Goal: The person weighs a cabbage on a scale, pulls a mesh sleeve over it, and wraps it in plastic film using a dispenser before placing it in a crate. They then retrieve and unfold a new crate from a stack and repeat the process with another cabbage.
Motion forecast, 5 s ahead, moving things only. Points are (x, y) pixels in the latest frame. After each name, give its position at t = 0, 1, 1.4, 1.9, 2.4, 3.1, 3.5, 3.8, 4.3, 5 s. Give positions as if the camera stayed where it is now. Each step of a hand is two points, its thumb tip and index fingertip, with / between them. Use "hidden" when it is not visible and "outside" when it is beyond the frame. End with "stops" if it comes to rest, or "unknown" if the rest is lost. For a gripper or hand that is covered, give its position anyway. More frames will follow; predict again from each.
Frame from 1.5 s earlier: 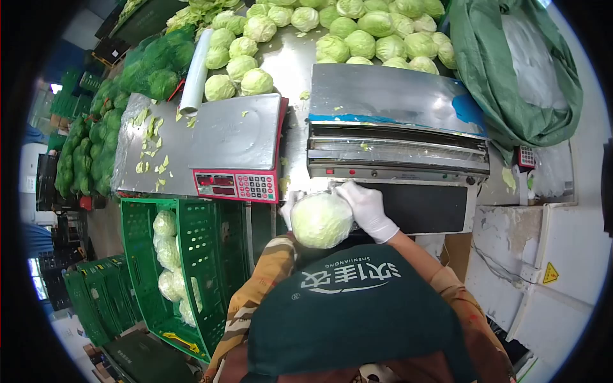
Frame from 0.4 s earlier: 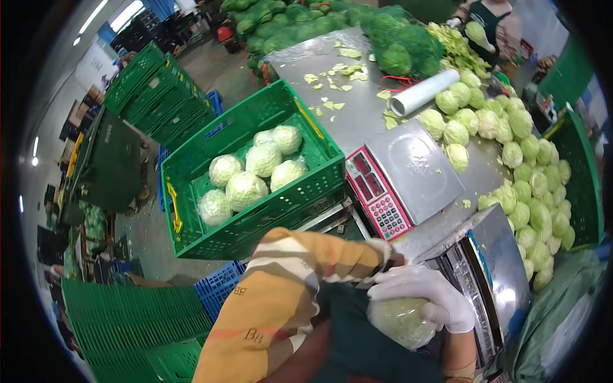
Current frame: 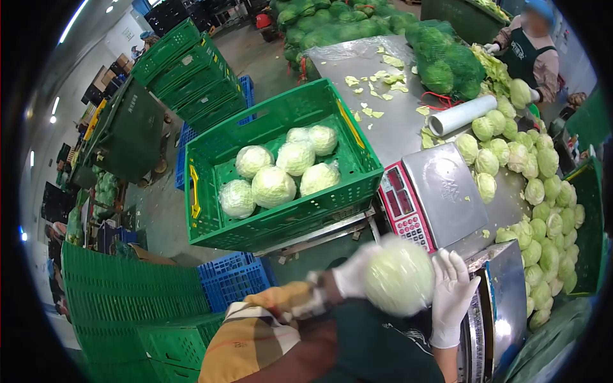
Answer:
film-wrapped cabbage: (397, 278) (296, 148) (301, 147) stops
large pale green cabbage: (534, 191) (534, 191) (534, 191) (531, 209) (533, 202) (538, 238) (523, 217) (497, 184) (503, 177) (489, 177)
loose cabbage leaf: hidden hidden hidden hidden hidden hidden hidden (492, 168) (466, 111) (466, 111)
left hand: (381, 257)/(402, 247) (297, 158)/(284, 150) (465, 155)/(467, 131) (519, 217)/(539, 201) (530, 192)/(529, 195) (522, 264)/(527, 210) (510, 244)/(505, 190) (497, 201)/(485, 163) (483, 157)/(493, 167) (479, 175)/(474, 165)
right hand: (477, 277)/(448, 262) (434, 273)/(421, 270) (479, 306)/(473, 302) (526, 343)/(523, 339) (527, 316)/(529, 311) (530, 267)/(535, 260) (521, 230)/(533, 219) (534, 180)/(533, 172) (512, 164)/(523, 149) (476, 201)/(511, 175)

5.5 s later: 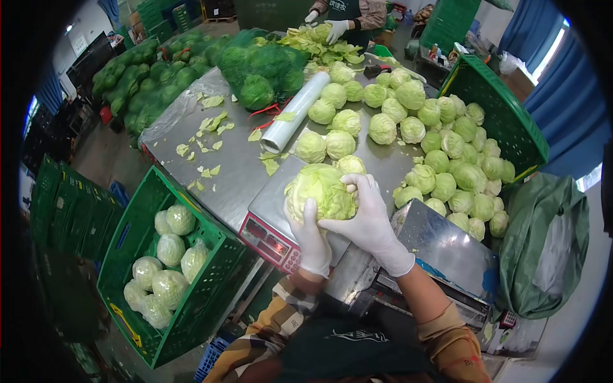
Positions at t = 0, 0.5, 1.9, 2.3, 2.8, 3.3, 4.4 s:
large pale green cabbage: (321, 194) (323, 195) (344, 182) (342, 183) (329, 199) (329, 211) (328, 207)
left hand: (308, 199)/(297, 184) (311, 198)/(301, 183) (336, 198)/(323, 178) (332, 200)/(320, 192) (309, 183)/(294, 159) (331, 220)/(339, 188) (448, 270)/(452, 259)
right hand: (326, 219)/(346, 180) (344, 203)/(349, 179) (378, 168)/(345, 163) (376, 170)/(345, 162) (322, 211)/(352, 185) (514, 246)/(527, 236) (533, 290)/(531, 288)

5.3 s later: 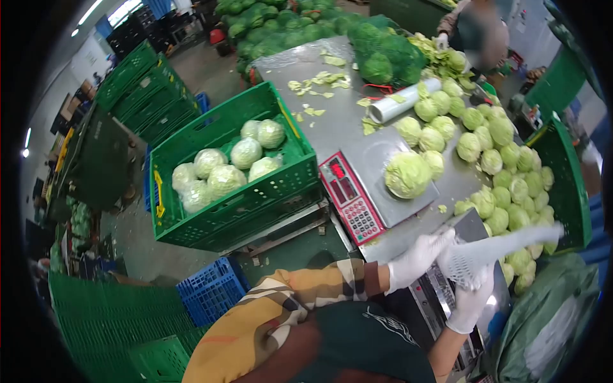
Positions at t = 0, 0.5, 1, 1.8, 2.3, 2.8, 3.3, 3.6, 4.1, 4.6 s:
large pale green cabbage: (408, 174) (408, 174) (408, 174) (408, 174) (408, 174) (408, 174) (405, 170) (402, 175) (428, 249) (499, 287)
white foam mesh sleeve: (488, 252) (456, 235) (418, 218) (384, 176) (370, 262) (444, 231) (404, 180) (404, 203) (425, 255) (498, 286)
left hand: (451, 235)/(455, 242) (433, 230)/(438, 222) (399, 190)/(407, 174) (366, 155)/(395, 161) (415, 219)/(424, 229) (412, 221)/(414, 222) (380, 160)/(395, 168) (376, 152)/(409, 163) (426, 237)/(437, 236) (498, 263)/(492, 264)
right hand: (495, 265)/(481, 263) (477, 224)/(471, 219) (447, 211)/(442, 200) (456, 227)/(447, 225) (448, 232)/(446, 225) (471, 207)/(465, 210) (433, 162)/(420, 155) (442, 194)/(427, 201) (459, 230)/(451, 237) (513, 295)/(515, 282)

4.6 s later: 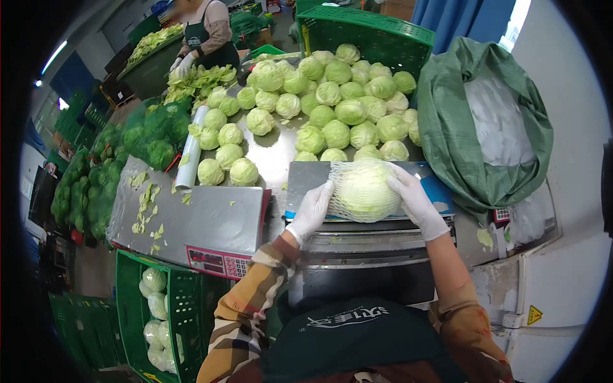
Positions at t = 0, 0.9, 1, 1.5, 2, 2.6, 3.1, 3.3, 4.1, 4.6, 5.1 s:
large pale green cabbage: (366, 190) (375, 177) (375, 177) (375, 177) (377, 164) (360, 298) (352, 294) (346, 292) (289, 321) (278, 352) (221, 330)
white foam mesh sleeve: (364, 191) (374, 178) (374, 178) (374, 178) (376, 165) (360, 298) (352, 294) (346, 292) (289, 321) (278, 352) (221, 330)
sheet of clear plastic film: hidden (367, 231) (369, 232) (389, 172) (368, 183) (373, 286) (369, 286) (358, 286) (290, 316) (285, 348) (227, 327)
left hand: (331, 185)/(339, 184) (315, 235)/(324, 222) (312, 236)/(317, 227) (294, 139)/(302, 128) (372, 187)/(351, 142) (344, 274)/(356, 294) (304, 293)/(312, 302) (283, 284)/(293, 296) (276, 278)/(285, 279) (242, 289)/(265, 280) (197, 339)/(203, 316)
right hand: (386, 178)/(379, 164) (430, 232)/(426, 225) (432, 235)/(429, 230) (478, 138)/(463, 132) (387, 189)/(387, 148) (391, 281)/(372, 305) (417, 283)/(411, 284) (422, 269)/(415, 272) (293, 296)/(293, 292) (258, 360)/(235, 348) (225, 299)/(222, 293)

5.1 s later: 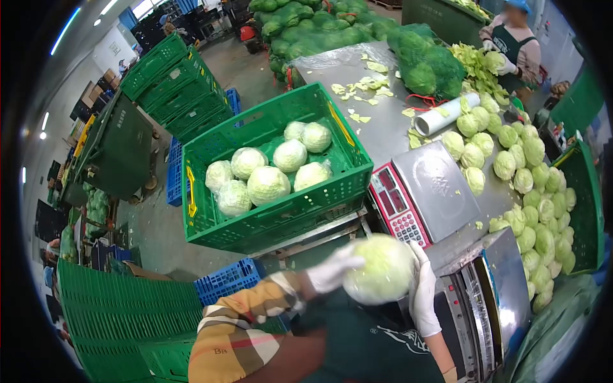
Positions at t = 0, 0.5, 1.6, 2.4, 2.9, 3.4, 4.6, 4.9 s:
large pale green cabbage: (379, 270) (262, 121) (270, 141) (270, 141) (270, 141) (270, 141) hidden hidden
white foam mesh sleeve: (379, 270) (262, 121) (270, 141) (270, 141) (270, 141) (270, 141) hidden hidden
sheet of clear plastic film: (379, 270) (262, 121) (270, 141) (270, 141) (270, 141) (270, 141) hidden hidden
green folding crate: (168, 362) (168, 362) (168, 362) (186, 375) (188, 371) (133, 348) (264, 143) (250, 125)
left hand: (365, 258)/(376, 240) (274, 133)/(250, 115) (181, 192)/(165, 189) (167, 367)/(172, 375) (180, 374)/outside (133, 366)/(122, 374) (257, 109)/(264, 88) (231, 71)/(231, 62)
right hand: (426, 261)/(414, 247) (395, 263)/(387, 259) (384, 271)/(377, 269) (324, 323)/(324, 317) (236, 290)/(238, 287) (193, 282)/(193, 279) (265, 149)/(263, 131) (257, 134)/(260, 126)

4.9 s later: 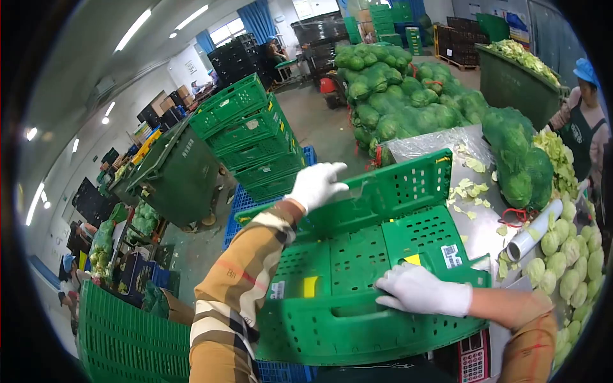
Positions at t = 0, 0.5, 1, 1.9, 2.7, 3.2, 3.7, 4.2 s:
green folding crate: (359, 263) (358, 290) (351, 294) (336, 279) (396, 279) stops
left hand: (344, 186)/(343, 171) (336, 263)/(353, 248) (282, 310)/(265, 305) (220, 282)/(220, 270) (270, 286)/(259, 243) unknown
right hand: (379, 305)/(382, 290) (394, 351)/(380, 332) (419, 320)/(440, 310) (491, 246)/(477, 220) (526, 250)/(528, 247) unknown

